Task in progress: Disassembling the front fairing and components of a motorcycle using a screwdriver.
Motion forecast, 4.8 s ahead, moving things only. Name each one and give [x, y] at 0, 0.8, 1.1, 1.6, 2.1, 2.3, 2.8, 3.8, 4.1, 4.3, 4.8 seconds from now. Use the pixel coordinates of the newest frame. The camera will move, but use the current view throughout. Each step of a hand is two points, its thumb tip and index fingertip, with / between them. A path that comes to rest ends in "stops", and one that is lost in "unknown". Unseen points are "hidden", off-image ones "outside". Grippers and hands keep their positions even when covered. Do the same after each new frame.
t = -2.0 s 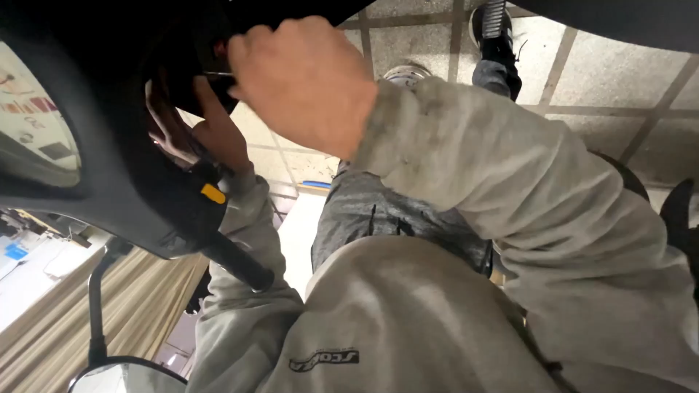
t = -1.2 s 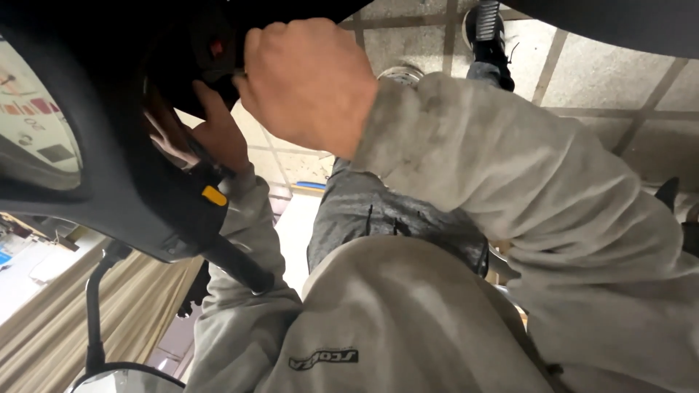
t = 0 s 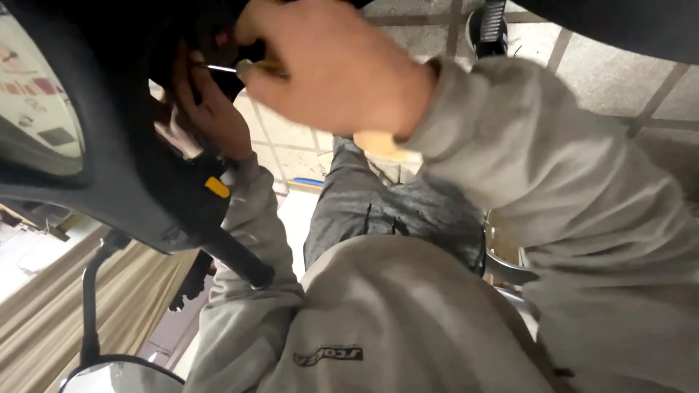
yellow-handled screwdriver: [260, 69] [259, 60] [238, 73] [252, 73] [229, 78] [242, 69] [236, 69] [253, 67] [240, 75] [239, 76] [250, 79]
left hand: [198, 68]/[185, 47] [210, 71]/[168, 66] [207, 79]/[173, 83] [212, 79]/[193, 75] [209, 75]/[178, 81] [205, 75]/[176, 72] [215, 71]/[188, 73] [202, 62]/[188, 42] [215, 75]/[205, 52] [214, 76]/[203, 51] [219, 78]/[207, 52]
right hand: [257, 71]/[250, 35] [255, 77]/[268, 54] [278, 86]/[262, 53] [256, 73]/[282, 75] [281, 92]/[261, 56] [244, 84]/[262, 55] [288, 89]/[269, 52] [247, 74]/[285, 76] [269, 94]/[269, 65] [285, 88]/[255, 49] [258, 99]/[283, 72]

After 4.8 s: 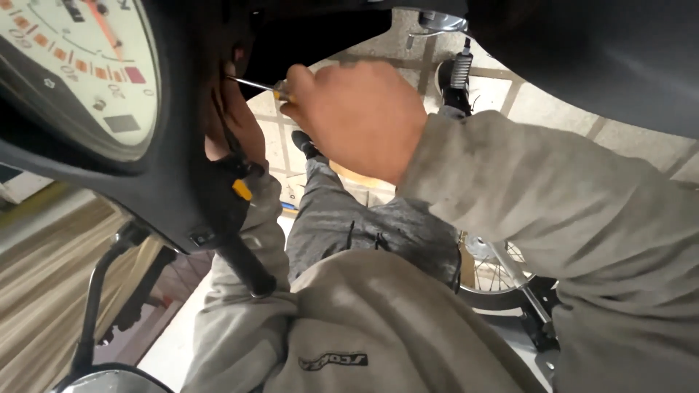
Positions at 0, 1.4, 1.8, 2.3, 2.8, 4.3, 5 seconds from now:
yellow-handled screwdriver: [282, 94] [274, 99] [282, 99] [280, 97] [277, 99] [299, 103] [286, 91]
left hand: [229, 91]/[222, 66] [240, 86]/[234, 64] [237, 79]/[232, 62] [230, 81]/[226, 65] [236, 90]/[226, 65] stops
right hand: [288, 112]/[311, 91] [314, 116]/[300, 77] [283, 101]/[314, 125] [289, 130]/[298, 87] [318, 110]/[302, 79] [283, 116]/[309, 112] [288, 95]/[317, 117]

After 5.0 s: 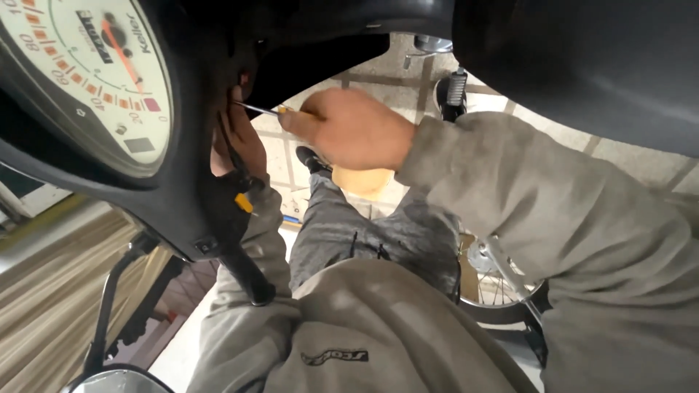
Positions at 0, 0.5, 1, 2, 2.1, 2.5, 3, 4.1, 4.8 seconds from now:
right hand: [286, 117]/[314, 136] [292, 146]/[297, 107] [316, 131]/[305, 102] [282, 117]/[316, 143] [283, 117]/[311, 128] [314, 126]/[298, 94] [315, 138]/[315, 111] [282, 117]/[310, 141] [280, 118]/[315, 146]

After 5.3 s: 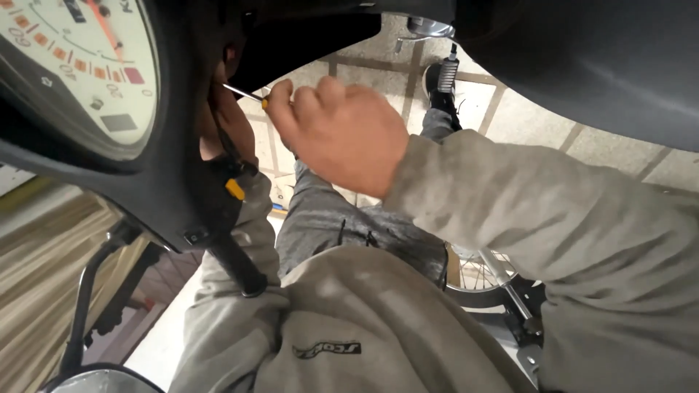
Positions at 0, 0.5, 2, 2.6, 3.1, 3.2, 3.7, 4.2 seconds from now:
yellow-handled screwdriver: [266, 103] [268, 101] [279, 97] [276, 106] [251, 109] [244, 108] [264, 109] [239, 117]
left hand: [215, 80]/[211, 59] [221, 84]/[219, 68] [222, 87]/[216, 73] [211, 87]/[207, 70] [216, 90]/[206, 68] [218, 86]/[212, 63] [210, 85]/[198, 63] [207, 92]/[194, 74]
right hand: [306, 126]/[290, 85] [280, 127]/[301, 105] [277, 107]/[302, 105] [299, 116]/[297, 93] [359, 164]/[316, 150] [343, 175]/[312, 158] [371, 119]/[327, 126] [326, 151]/[296, 141]

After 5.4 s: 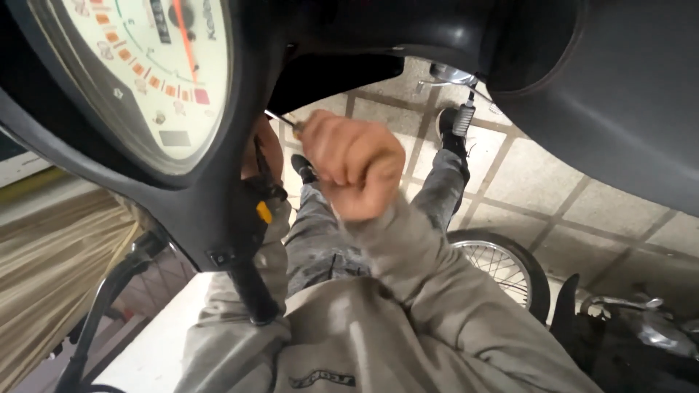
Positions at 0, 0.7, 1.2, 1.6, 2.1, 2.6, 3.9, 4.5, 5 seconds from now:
yellow-handled screwdriver: [300, 130] [302, 137] [288, 121] [328, 138] [329, 133] [325, 112] [312, 126] [324, 123] [327, 124]
left hand: [239, 145]/[228, 133] [238, 146]/[226, 135] [250, 111]/[236, 97] [258, 114]/[244, 102] [267, 106]/[250, 91] [266, 103]/[256, 89] [269, 104]/[263, 89] [269, 109]/[260, 93] [266, 105]/[256, 89]
right hand: [397, 174]/[354, 178] [394, 179]/[357, 171] [380, 184]/[356, 177] [321, 149]/[350, 140] [332, 157]/[359, 133] [326, 120]/[353, 113] [359, 140]/[344, 107] [349, 145]/[349, 110] [333, 136]/[356, 133]

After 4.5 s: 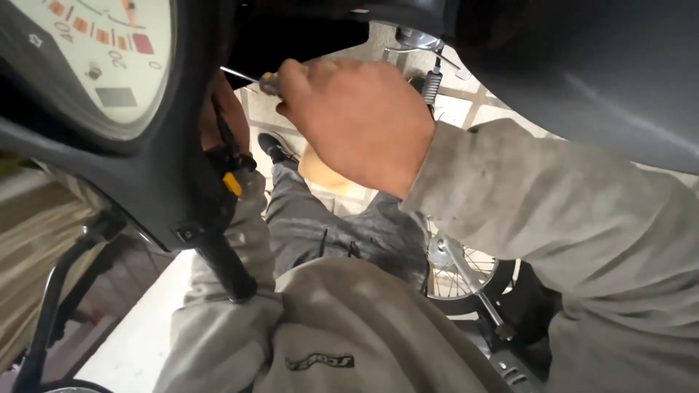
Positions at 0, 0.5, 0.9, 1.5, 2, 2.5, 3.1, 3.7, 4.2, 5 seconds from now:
yellow-handled screwdriver: [271, 84] [273, 84] [266, 75] [286, 72] [283, 84] [285, 68] [284, 81] [287, 78] [288, 89] [289, 52]
left hand: [216, 79]/[203, 61] [212, 75]/[198, 57] [214, 78]/[203, 58] [212, 78]/[201, 59] [209, 122]/[198, 108] [202, 132]/[190, 119] [200, 136]/[185, 122] [191, 137]/[174, 123] [184, 141]/[164, 128] [168, 150]/[146, 137]
right hand: [300, 107]/[297, 70] [281, 98]/[306, 94] [289, 98]/[274, 72] [289, 85]/[308, 66] [286, 101]/[308, 74] [293, 88]/[295, 53] [279, 97]/[289, 59] [260, 82]/[275, 49] [225, 76]/[236, 60] [218, 58]/[228, 27]

